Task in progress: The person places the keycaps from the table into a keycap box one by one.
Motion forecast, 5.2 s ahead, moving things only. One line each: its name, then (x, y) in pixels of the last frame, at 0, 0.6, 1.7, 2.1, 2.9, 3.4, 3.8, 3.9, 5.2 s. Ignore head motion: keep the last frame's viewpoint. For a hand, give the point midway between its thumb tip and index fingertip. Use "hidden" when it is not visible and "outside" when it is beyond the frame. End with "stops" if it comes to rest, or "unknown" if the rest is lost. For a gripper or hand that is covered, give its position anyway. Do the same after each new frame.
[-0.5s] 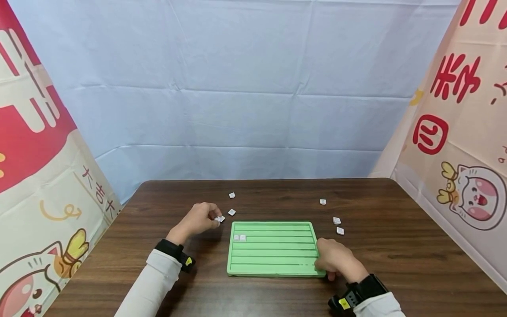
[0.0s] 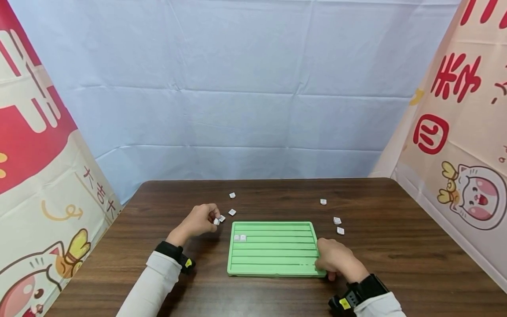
small white keycap: (216, 222) (220, 222) (222, 223) (223, 223) (224, 225) (225, 225) (228, 224) (230, 224) (248, 233)
left hand: (222, 224) (228, 224) (229, 225) (230, 225) (230, 226) (232, 227) (235, 226) (237, 226) (254, 235)

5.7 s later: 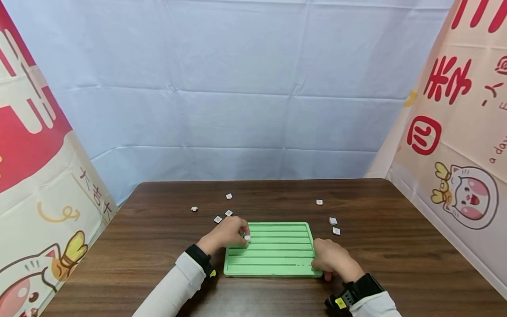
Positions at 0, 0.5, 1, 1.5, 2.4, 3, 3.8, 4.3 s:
left hand: (254, 239) (253, 240) (252, 240) (252, 240) (252, 232) (248, 230) (231, 224) (230, 221)

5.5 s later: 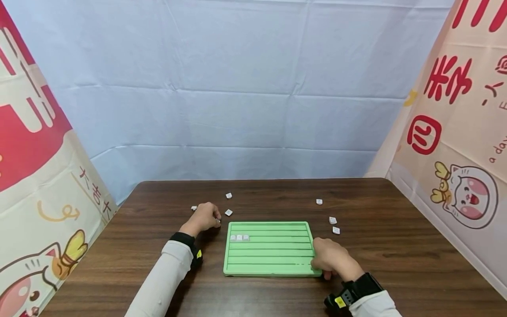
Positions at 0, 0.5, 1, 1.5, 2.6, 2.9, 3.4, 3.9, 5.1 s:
left hand: (226, 222) (225, 222) (224, 218) (223, 212) (226, 213) (227, 215) stops

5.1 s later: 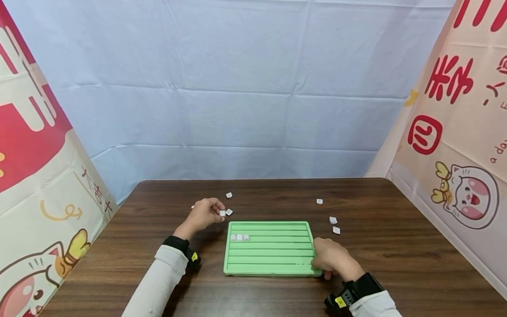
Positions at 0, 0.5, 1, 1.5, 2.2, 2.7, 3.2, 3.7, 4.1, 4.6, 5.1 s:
small white keycap: (223, 213) (223, 215) (226, 220) (232, 223) (240, 229) (248, 231) (252, 234) (250, 233) (249, 233) (250, 232) (254, 233)
left hand: (230, 216) (230, 218) (233, 221) (239, 225) (247, 231) (255, 234) (259, 237) (258, 236) (256, 236) (258, 235) (261, 236)

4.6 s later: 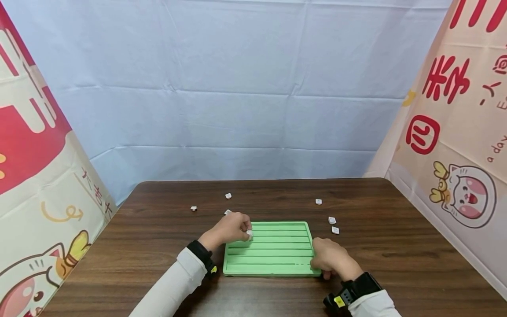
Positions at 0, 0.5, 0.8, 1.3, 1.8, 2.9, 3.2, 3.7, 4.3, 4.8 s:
left hand: (257, 235) (260, 236) (259, 238) (259, 239) (258, 239) (264, 232) (259, 229) (249, 215) (246, 205) (242, 201)

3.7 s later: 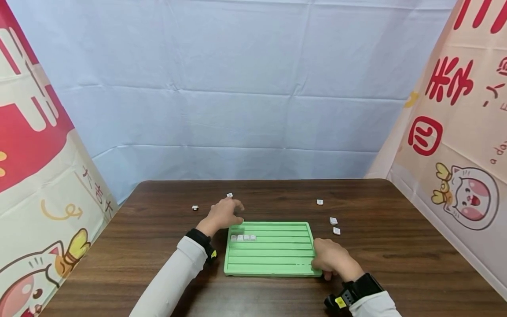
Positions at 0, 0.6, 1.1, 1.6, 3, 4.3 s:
left hand: (249, 215) (247, 205) (243, 201) (240, 199) (235, 201) (236, 197)

